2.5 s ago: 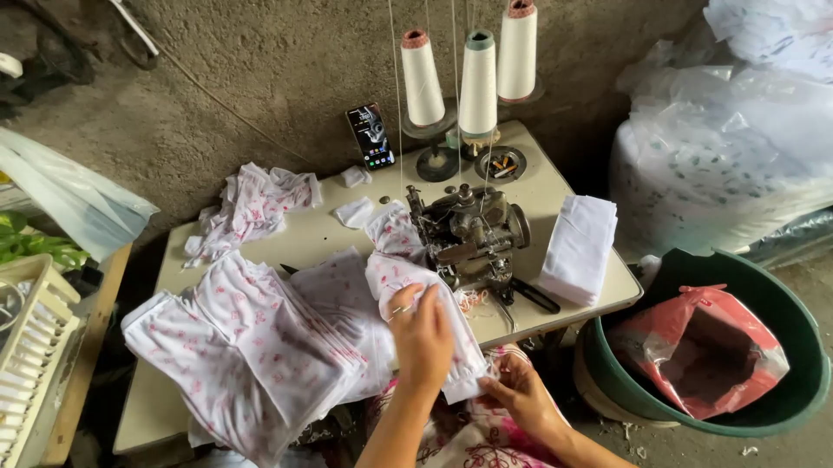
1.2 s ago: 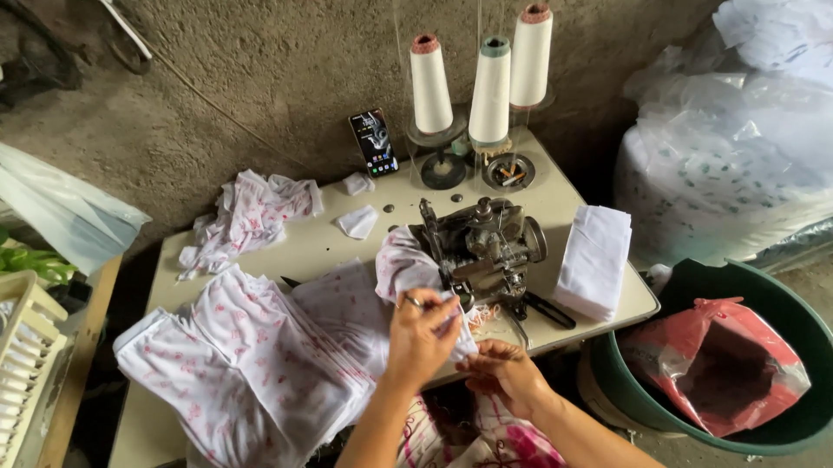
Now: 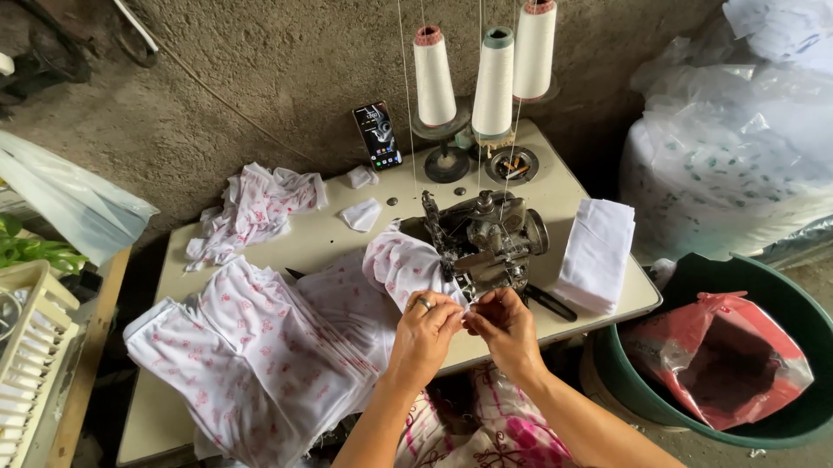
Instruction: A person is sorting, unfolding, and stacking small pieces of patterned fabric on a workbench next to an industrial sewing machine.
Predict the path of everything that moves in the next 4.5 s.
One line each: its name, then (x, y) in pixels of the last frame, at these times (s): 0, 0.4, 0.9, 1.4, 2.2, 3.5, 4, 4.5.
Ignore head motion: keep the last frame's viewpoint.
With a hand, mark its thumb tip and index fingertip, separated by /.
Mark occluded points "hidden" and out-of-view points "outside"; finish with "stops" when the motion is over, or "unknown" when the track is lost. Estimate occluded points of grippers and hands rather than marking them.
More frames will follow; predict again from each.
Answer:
small white pants with pink print: (410, 276) (410, 273) (422, 279) (410, 259) (457, 350) (480, 418) (451, 406) (358, 426)
left hand: (463, 314)/(458, 309) (459, 320)/(458, 324) (397, 242)/(403, 235) (388, 215)/(385, 220) (449, 376)/(438, 353) unknown
right hand: (469, 315)/(480, 305) (469, 314)/(477, 307) (460, 308)/(450, 301) (457, 301)/(452, 290) (460, 312)/(462, 319) (625, 371)/(596, 367) (478, 309)/(453, 326) (435, 370)/(427, 387)

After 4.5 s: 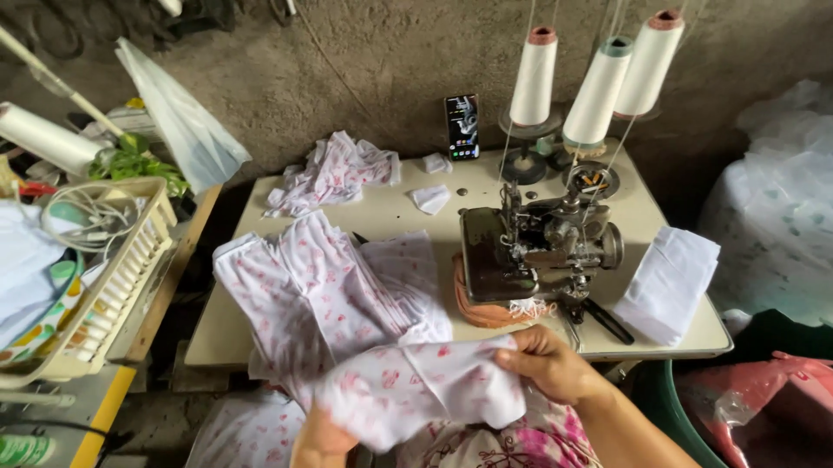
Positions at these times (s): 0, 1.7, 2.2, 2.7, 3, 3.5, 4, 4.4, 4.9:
small white pants with pink print: (419, 386) (263, 312) (281, 320) stops
small white fabric scrap: hidden (423, 284) (495, 280) (596, 276) (679, 271) (582, 257) (560, 273) (547, 282) (541, 287)
right hand: (495, 357)/(483, 372) (423, 340)/(411, 303) unknown

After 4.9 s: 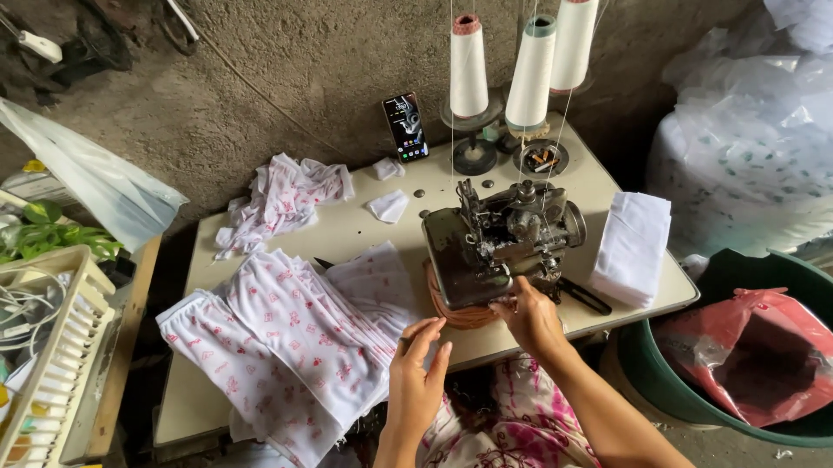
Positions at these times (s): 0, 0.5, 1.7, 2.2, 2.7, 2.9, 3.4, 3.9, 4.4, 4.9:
small white pants with pink print: (277, 200) (277, 200) (277, 200) (280, 200) (284, 191) (330, 222) (471, 378) (580, 440) (595, 458) (696, 439)
left hand: (446, 346)/(444, 320) (443, 352)/(440, 327) (317, 219)/(313, 209) (286, 213)/(281, 213) (249, 153)/(245, 148) (285, 162)/(283, 153) (395, 345)/(382, 316) (455, 342)/(461, 330) (439, 348)/(437, 343) (604, 453)/(593, 422)
right hand: (494, 307)/(508, 294) (509, 276)/(515, 271) (743, 360)/(749, 357) unknown

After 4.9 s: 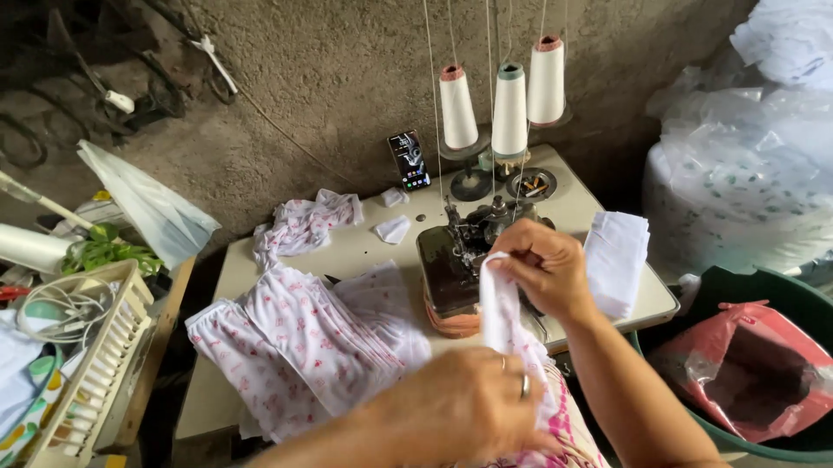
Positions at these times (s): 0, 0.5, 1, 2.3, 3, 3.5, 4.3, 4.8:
small white pants with pink print: (510, 335) (474, 355) (467, 335) (424, 345) (481, 362) (494, 375) (495, 366) (489, 355)
left hand: (532, 418)/(525, 393) (480, 295)/(463, 292) (450, 281)/(453, 269) (403, 279)/(404, 274) (479, 313)/(469, 285) (529, 352)/(473, 281) (517, 341)/(472, 282) (478, 314)/(471, 282)
right hand: (491, 260)/(496, 256) (481, 273)/(495, 267) (472, 343)/(505, 309) (478, 370)/(483, 370) (505, 409)/(511, 413) (520, 401)/(524, 397) (518, 405)/(522, 404) (516, 408)/(518, 407)

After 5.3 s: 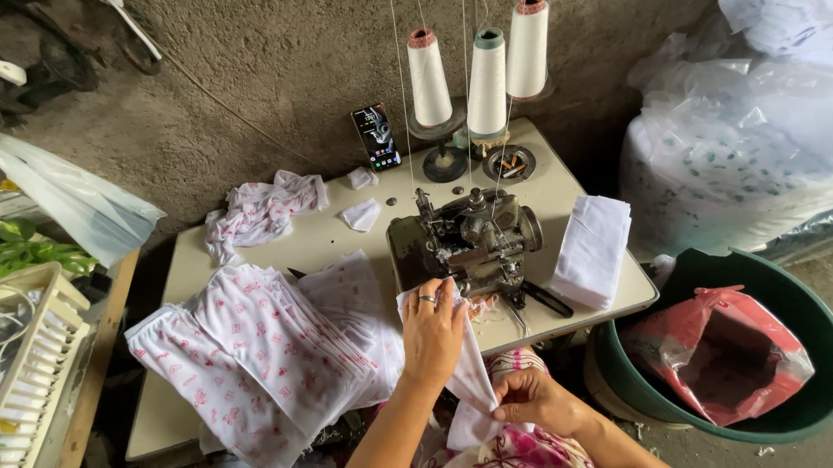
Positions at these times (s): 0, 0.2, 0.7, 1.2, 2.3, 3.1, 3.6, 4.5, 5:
small white pants with pink print: (469, 367) (470, 365) (467, 360) (462, 353) (441, 321) (440, 301) (435, 309) (429, 311) (434, 317)
left hand: (465, 303)/(448, 279) (463, 304)/(449, 279) (458, 299)/(452, 278) (464, 314)/(455, 290) (460, 305)/(446, 283) (455, 298)/(400, 273) (348, 326)/(346, 315) (471, 399)/(470, 377) (512, 411)/(508, 391)
right hand: (492, 416)/(495, 413) (494, 410)/(496, 409) (488, 407)/(490, 406) (484, 397)/(487, 404) (467, 331)/(464, 337) (483, 381)/(484, 371) (557, 340)/(542, 323) (497, 395)/(500, 389) (514, 408)/(520, 414)

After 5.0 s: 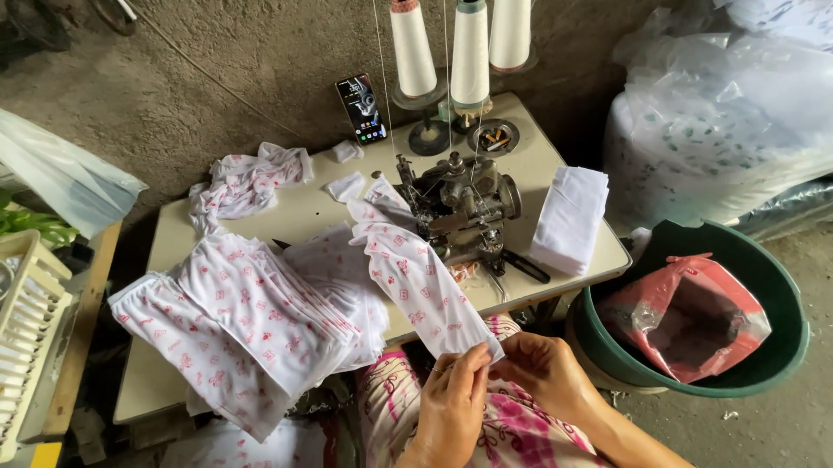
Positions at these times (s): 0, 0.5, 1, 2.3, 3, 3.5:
small white pants with pink print: (416, 279) (421, 285) (421, 286) (398, 244) (397, 238) (388, 213)
left hand: (490, 367)/(485, 346) (405, 311)/(393, 302) (395, 264)/(382, 253) (439, 267)/(433, 252) (373, 183)/(377, 187) (347, 157)/(362, 168)
right hand: (492, 365)/(497, 371) (495, 359)/(489, 354) (476, 369)/(477, 364) (447, 321)/(447, 317) (441, 277)/(434, 264) (430, 265)/(430, 248)

